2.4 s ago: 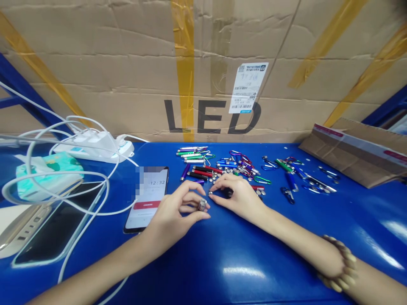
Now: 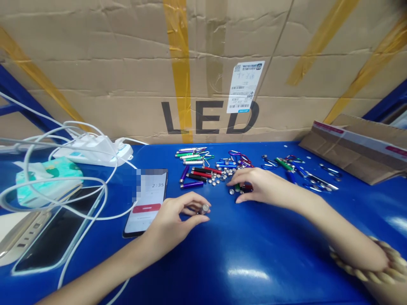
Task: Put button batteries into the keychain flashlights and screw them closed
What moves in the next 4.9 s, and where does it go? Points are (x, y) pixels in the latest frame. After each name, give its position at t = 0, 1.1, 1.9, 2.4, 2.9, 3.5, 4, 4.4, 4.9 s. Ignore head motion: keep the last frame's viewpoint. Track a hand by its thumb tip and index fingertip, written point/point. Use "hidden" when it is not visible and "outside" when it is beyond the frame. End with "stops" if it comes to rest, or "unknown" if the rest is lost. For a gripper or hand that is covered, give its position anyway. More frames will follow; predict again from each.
black keychain flashlight: (200, 209) (196, 210) (207, 219) (208, 220) (207, 220) (205, 218) (207, 220) (210, 230) (207, 219)
flashlight end cap with ring: (239, 190) (212, 206) (215, 218) (215, 217) (215, 217) (211, 215) (215, 219) (215, 228) (213, 216)
left hand: (208, 215)/(210, 208) (205, 211)/(215, 203) (204, 218)/(221, 208) (193, 222)/(211, 209) (205, 219)/(221, 205) (200, 217)/(211, 219) (206, 221)/(220, 213) (196, 228)/(217, 221) (208, 221)/(223, 202)
right hand: (234, 201)/(226, 189) (219, 208)/(210, 206) (213, 217)/(218, 229) (214, 215)/(221, 229) (214, 210)/(219, 232) (205, 209)/(215, 231) (215, 219)/(220, 234) (212, 235)/(224, 256) (212, 216)/(219, 240)

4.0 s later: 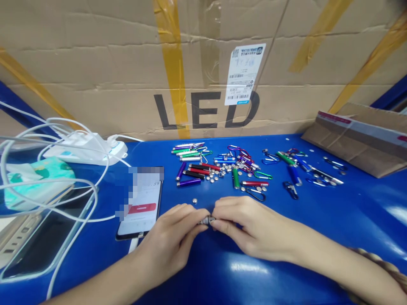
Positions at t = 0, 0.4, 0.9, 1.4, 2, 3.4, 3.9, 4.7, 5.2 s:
black keychain flashlight: (203, 222) (206, 233) (202, 221) (203, 226) (205, 235) (205, 240) (211, 244) hidden hidden
flashlight end cap with ring: (211, 220) (211, 231) (209, 219) (216, 225) (215, 236) (213, 239) (216, 241) hidden hidden
left hand: (202, 223)/(217, 214) (190, 232)/(214, 223) (204, 224)/(219, 203) (208, 228)/(223, 205) (208, 239)/(225, 211) (204, 248)/(239, 236) (195, 248)/(209, 252) (201, 238)/(210, 253) unknown
right hand: (211, 220)/(218, 235) (207, 239)/(221, 261) (207, 219)/(215, 244) (212, 239)/(217, 228) (221, 239)/(217, 248) (212, 252)/(227, 260) (212, 226)/(224, 260) (216, 245)/(220, 260) (226, 257)/(220, 263)

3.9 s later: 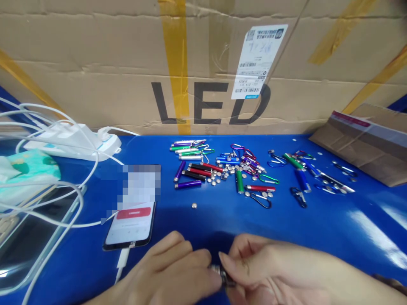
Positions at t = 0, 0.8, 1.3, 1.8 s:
black keychain flashlight: (214, 271) hidden hidden (207, 236)
flashlight end cap with ring: (224, 275) hidden hidden (216, 238)
left hand: (196, 277)/(213, 281) (204, 263)/(213, 278) unknown
right hand: (219, 256)/(232, 297) (219, 264)/(223, 282) (229, 276)/(222, 282) (209, 242)/(216, 252)

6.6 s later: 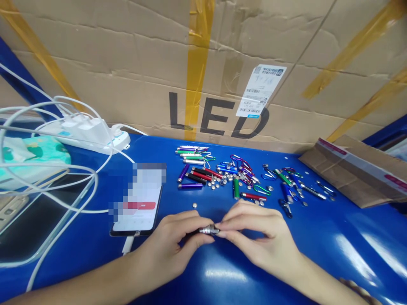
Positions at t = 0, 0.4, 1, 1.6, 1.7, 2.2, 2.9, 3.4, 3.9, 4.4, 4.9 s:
black keychain flashlight: (200, 231) (206, 234) (209, 237) (191, 222) (190, 216) (191, 213) (190, 215) (192, 212) (188, 217) (181, 215) (180, 218)
flashlight end cap with ring: (216, 230) (214, 234) (213, 236) (210, 218) (208, 210) (205, 209) (205, 209) (204, 206) (186, 200) (180, 196) (179, 200)
black carabiner clip: (254, 207) (254, 207) (254, 207) (254, 207) (254, 207) (253, 206) (259, 200) (244, 198) (220, 219) (212, 233) (210, 236)
left hand: (211, 231)/(216, 240) (208, 235)/(208, 242) (198, 237)/(218, 232) (209, 223)/(215, 211) (207, 219)/(211, 210) (207, 217)/(202, 211) (209, 221)/(198, 213) (207, 211)/(201, 216) (210, 225)/(194, 222) (213, 224)/(191, 221) (205, 220)/(191, 226)
right hand: (221, 229)/(215, 231) (223, 232)/(219, 244) (210, 237)/(214, 264) (234, 210)/(229, 196) (247, 189)/(244, 181) (259, 211)/(259, 203) (261, 202)/(256, 200) (248, 201)/(246, 198) (226, 213)/(219, 218) (215, 228)/(215, 236) (210, 245)/(199, 236)

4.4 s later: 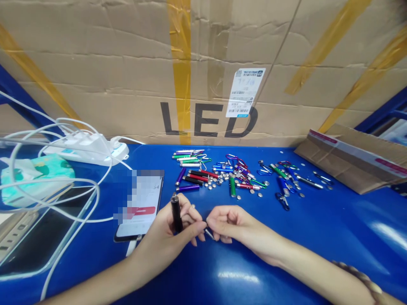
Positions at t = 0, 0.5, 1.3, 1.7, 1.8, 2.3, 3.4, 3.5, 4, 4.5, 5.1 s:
black keychain flashlight: (177, 215) (176, 218) (180, 223) (181, 221) (174, 215) (172, 214) (184, 240) (182, 241) (187, 268) (185, 257) (182, 246)
flashlight end cap with ring: (174, 197) (174, 202) (178, 205) (182, 208) (176, 202) (172, 203) (187, 242) (186, 243) (193, 276) (188, 263) (184, 250)
black carabiner clip: (207, 230) (206, 232) (210, 217) (208, 212) (211, 206) (204, 222) (203, 233) (203, 234) (203, 236) (203, 237) (202, 228)
left hand: (206, 221)/(186, 220) (199, 219)/(186, 224) (206, 219)/(191, 227) (205, 222)/(196, 221) (201, 218)/(191, 213) (201, 218)/(179, 218) (189, 227)/(188, 239) (188, 228)/(189, 241) (192, 245)/(192, 260) unknown
right hand: (207, 224)/(210, 232) (205, 241)/(196, 234) (204, 224)/(193, 213) (208, 215)/(195, 213) (210, 212)/(196, 198) (209, 225)/(198, 218) (205, 235)/(212, 258) (205, 236)/(216, 261) (203, 244)/(211, 264) (205, 244)/(202, 265) (205, 232)/(226, 259)

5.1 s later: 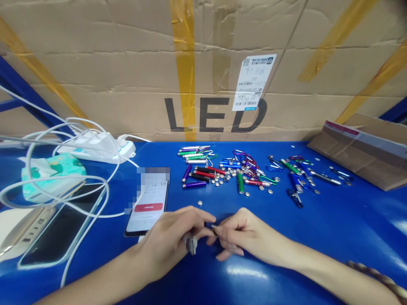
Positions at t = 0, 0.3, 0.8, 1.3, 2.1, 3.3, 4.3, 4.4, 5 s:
black keychain flashlight: (190, 243) (183, 224) (182, 239) (192, 262) (209, 239) (203, 195) (206, 135) (198, 140) hidden
flashlight end cap with ring: (192, 247) (184, 222) (183, 238) (194, 270) (214, 231) (209, 194) hidden hidden hidden
black carabiner clip: (211, 225) (211, 218) (214, 241) (215, 242) (217, 222) (214, 193) (213, 135) (206, 139) hidden
left hand: (202, 229)/(199, 242) (205, 218)/(190, 229) (208, 233)/(196, 246) (203, 239)/(201, 262) (218, 240)/(223, 242) (208, 200)/(209, 203) (217, 135)/(218, 131) (212, 138)/(213, 134) (218, 153)/(220, 148)
right hand: (213, 229)/(236, 257) (215, 222)/(231, 249) (216, 247)/(231, 268) (208, 247)/(210, 268) (229, 221)/(213, 215) (241, 181)/(229, 165) (254, 172)/(241, 171) (256, 170)/(243, 170) (278, 168)/(270, 165)

